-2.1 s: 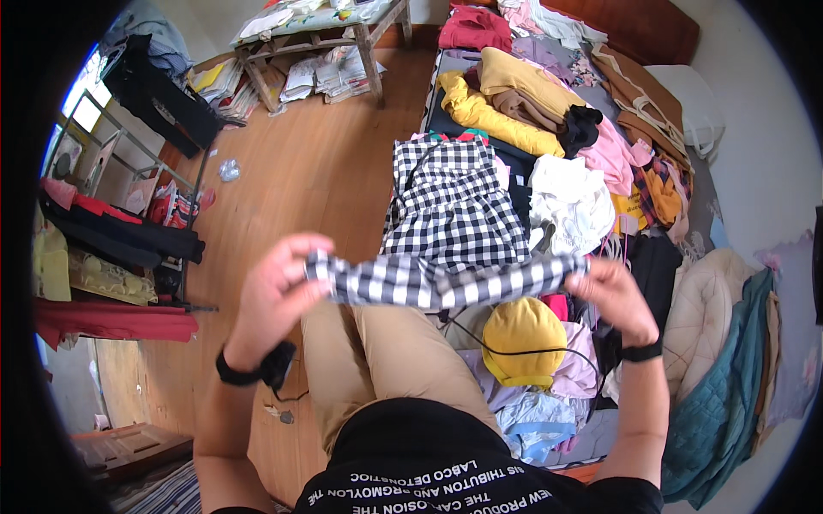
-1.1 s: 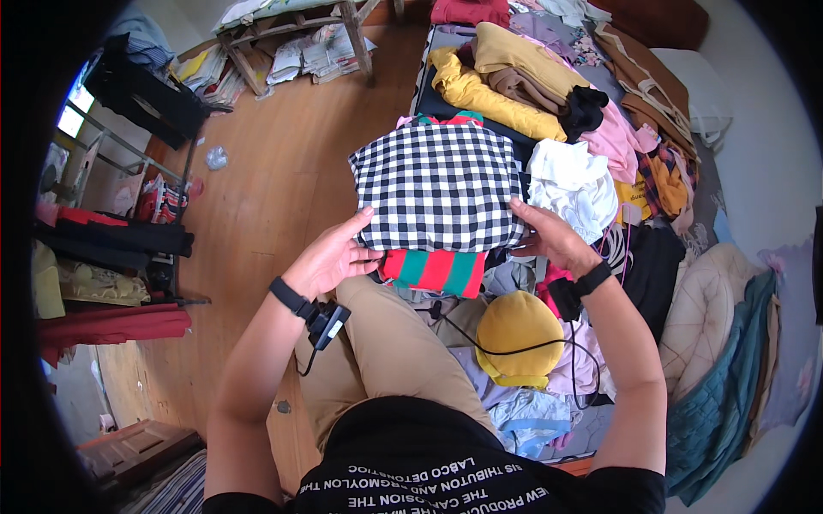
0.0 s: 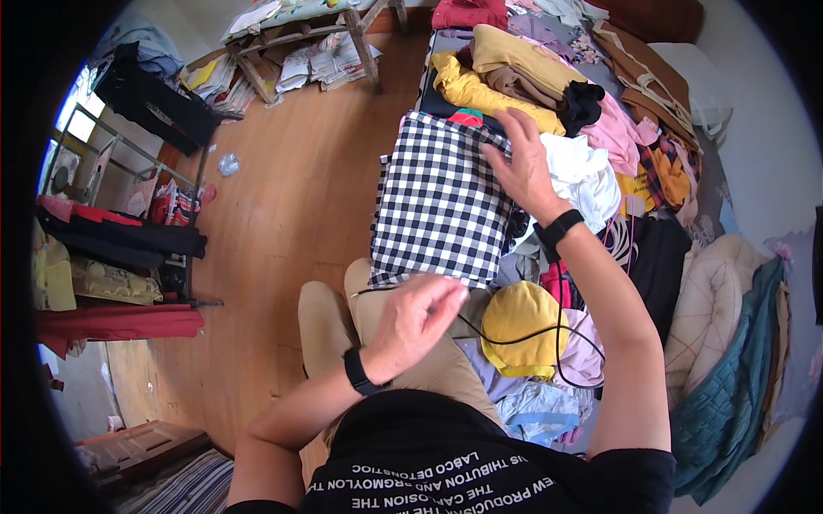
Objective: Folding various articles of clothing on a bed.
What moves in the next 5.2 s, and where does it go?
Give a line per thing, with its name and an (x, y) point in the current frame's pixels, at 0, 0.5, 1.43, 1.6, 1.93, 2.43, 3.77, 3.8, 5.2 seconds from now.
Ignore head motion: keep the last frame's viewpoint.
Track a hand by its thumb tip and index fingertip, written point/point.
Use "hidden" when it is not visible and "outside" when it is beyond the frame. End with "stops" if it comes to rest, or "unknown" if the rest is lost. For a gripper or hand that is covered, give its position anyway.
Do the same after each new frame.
small beige garment: hidden (642, 365) (642, 365) (642, 365) (642, 365) (642, 365) (640, 358) (642, 358) (628, 409)
left hand: (458, 297)/(459, 297) (472, 252)/(429, 179) (293, 337)/(294, 322) (306, 333)/(308, 316) (308, 336)/(313, 318) (289, 329)/(291, 310) (302, 316)/(307, 300) (301, 317)/(307, 302) (315, 326)/(323, 314)
right hand: (490, 148)/(501, 113) (433, 175)/(426, 150) (499, 484)/(461, 470) outside outside outside (660, 367)/(664, 360) (670, 365)/(668, 356) (608, 358)/(621, 354)

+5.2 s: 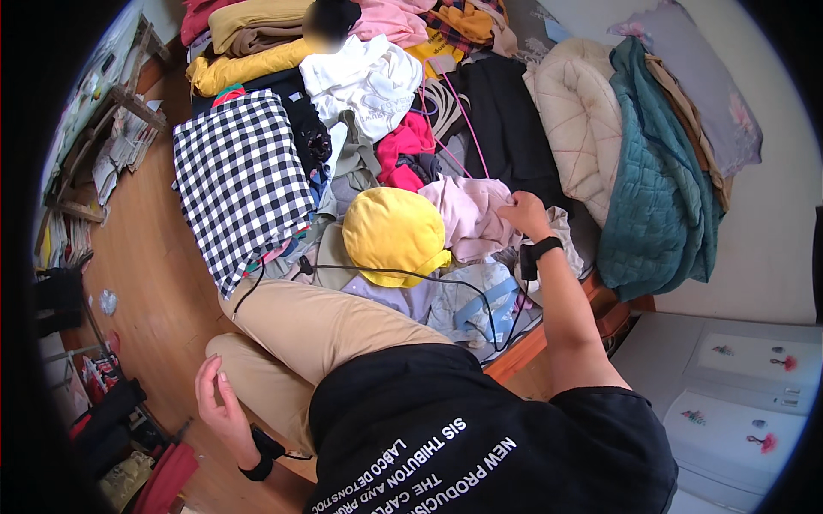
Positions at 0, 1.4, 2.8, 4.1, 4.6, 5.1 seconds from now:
light pink garment: (473, 216) (218, 399) (228, 402) (230, 442) (243, 450) (249, 418)
left hand: (218, 376)/(216, 361) (171, 381)/(177, 333) (199, 405)/(208, 369) (301, 430)/(262, 413) (285, 463)/(270, 461) (223, 451)/(214, 443)
right hand: (501, 208)/(512, 196) (264, 314)/(246, 285) (212, 403)/(195, 395) (304, 353)/(277, 375) (307, 385)/(290, 396) (245, 364)/(262, 370)

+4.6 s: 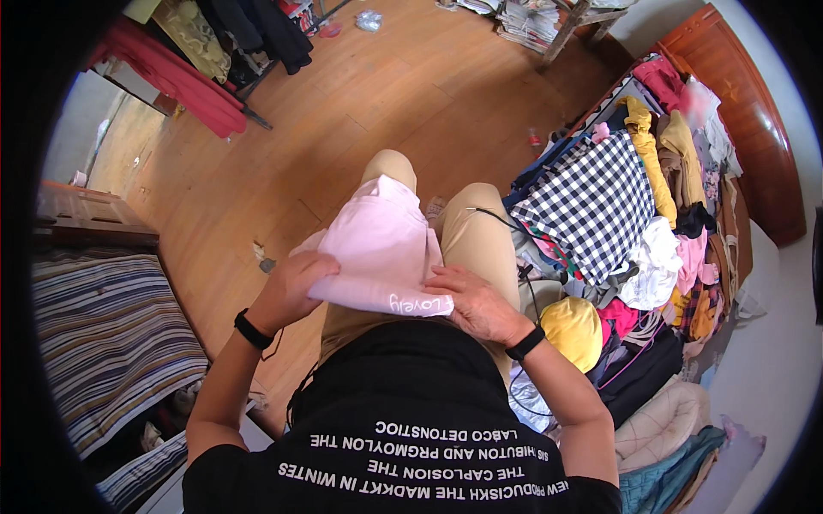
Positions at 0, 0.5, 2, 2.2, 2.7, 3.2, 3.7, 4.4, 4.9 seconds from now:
light pink garment: (379, 251) (369, 232) (378, 202) (421, 198) (716, 408) (608, 414) (611, 424) stops
dark gray underwear: (603, 351) (603, 351) (603, 351) (603, 351) (603, 351) (603, 351) (603, 351) (617, 372) (570, 333)
left hand: (329, 283)/(333, 267) (311, 194)/(308, 177) (363, 182)/(383, 176) (403, 191)/(420, 187) (484, 214)/(497, 213) (471, 216)/(481, 215) (480, 233)/(486, 237) (499, 241)/(507, 259) (544, 307)/(558, 295)
right hand: (444, 305)/(427, 288) (434, 226)/(418, 240) (451, 226)/(477, 170) (467, 239)/(463, 204) (653, 408)/(660, 396) (573, 421)/(572, 418) (579, 430)/(595, 432) (627, 388)/(626, 375) (590, 368)/(582, 357)

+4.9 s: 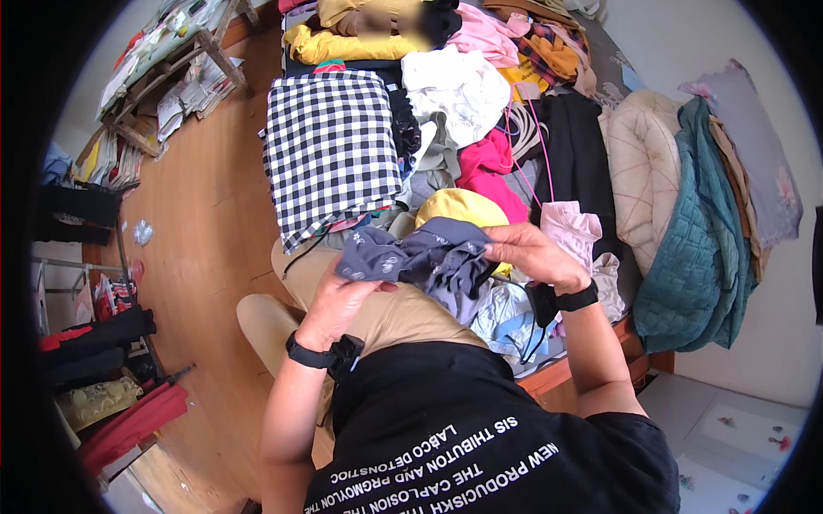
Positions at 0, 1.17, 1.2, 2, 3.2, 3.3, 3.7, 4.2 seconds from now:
dark gray underwear: (424, 260) (403, 288) (402, 285) (410, 235) (369, 240) (362, 233) (380, 233) (458, 243)
left hand: (382, 274)/(384, 246) (350, 320)/(338, 295) (345, 317)/(334, 288) (399, 263)/(403, 242) (304, 201)/(302, 177) (296, 200)/(287, 170) (332, 205)/(310, 172) (411, 216)/(390, 175)
right hand: (483, 252)/(468, 251) (501, 246)/(480, 231) (504, 240)/(484, 223) (418, 271)/(429, 226) (442, 230)/(401, 236) (424, 229)/(399, 221) (439, 209)/(419, 217) (515, 251)/(524, 204)

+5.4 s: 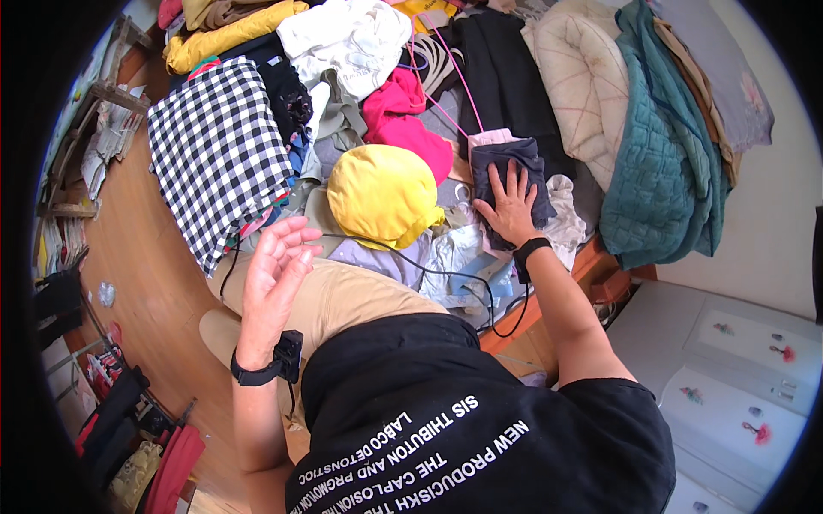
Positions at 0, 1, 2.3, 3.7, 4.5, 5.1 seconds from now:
dark gray underwear: (512, 186) (519, 209) stops
light blue patterned underwear: (469, 272) (467, 272) (345, 236) (336, 212) (305, 222) (507, 184)
left hand: (306, 252)/(305, 220) (292, 281)/(298, 256) (287, 263)/(283, 221) (348, 232)/(362, 197) (268, 199)/(267, 183) (474, 122)/(473, 80)
right hand: (481, 202)/(493, 167) (517, 223)/(516, 218) (450, 206)/(424, 183) (368, 254)/(373, 178) (380, 235)/(362, 217) (535, 226)/(522, 203)

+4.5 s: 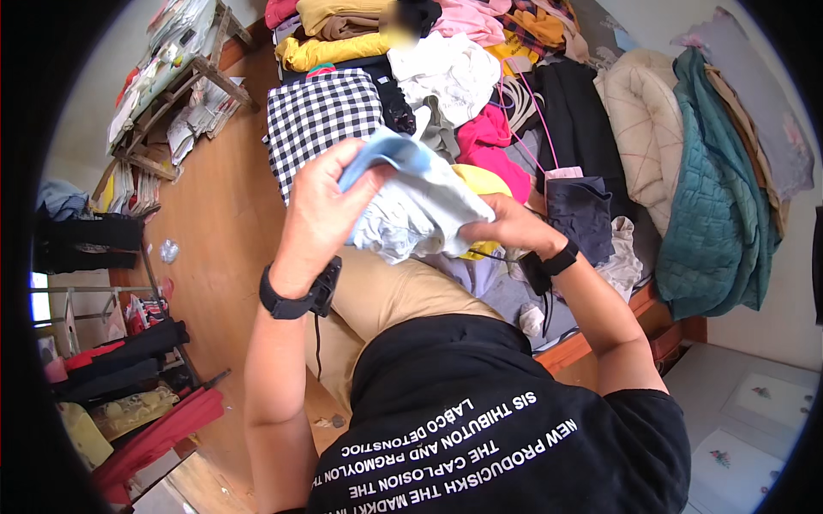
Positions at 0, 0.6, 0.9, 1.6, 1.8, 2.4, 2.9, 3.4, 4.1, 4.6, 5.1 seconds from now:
small beige garment: (624, 257) (624, 257) (624, 257) (624, 257) (624, 257) (624, 257) (624, 257) (624, 257) (655, 245) (632, 253) (632, 253)
light pink garment: (563, 173) hidden hidden (558, 168) (553, 198) (526, 315) stops
dark gray underwear: (580, 216) (580, 216) (588, 202) (599, 183) (605, 172) hidden hidden hidden hidden hidden hidden
light blue patterned underwear: (411, 199) (626, 176) (586, 216) (574, 215) (577, 209) (544, 257) (556, 244) (548, 250) stops
yellow hat: (485, 193) (485, 193) (485, 193) (485, 193) (485, 193) (485, 193) (485, 193) (485, 193) (485, 193) (485, 193) (501, 180)
left hand: (387, 173)/(387, 163) (550, 150)/(551, 117) (489, 187)/(493, 159) (396, 246)/(404, 224) (390, 251)/(397, 232) (386, 266)/(392, 247) (399, 273)/(404, 254) (397, 276)/(404, 258) (397, 274)/(405, 255) (391, 275)/(398, 257) (379, 282)/(381, 266)
right hand: (464, 235)/(449, 219) (595, 253)/(585, 233) (602, 258)/(597, 254) (578, 213)/(585, 209) (585, 211)/(583, 204) (562, 249)/(557, 248) (523, 261)/(534, 224) (611, 261)/(634, 242) (677, 258)/(669, 241) (566, 209)/(575, 187) (533, 182)/(529, 169)

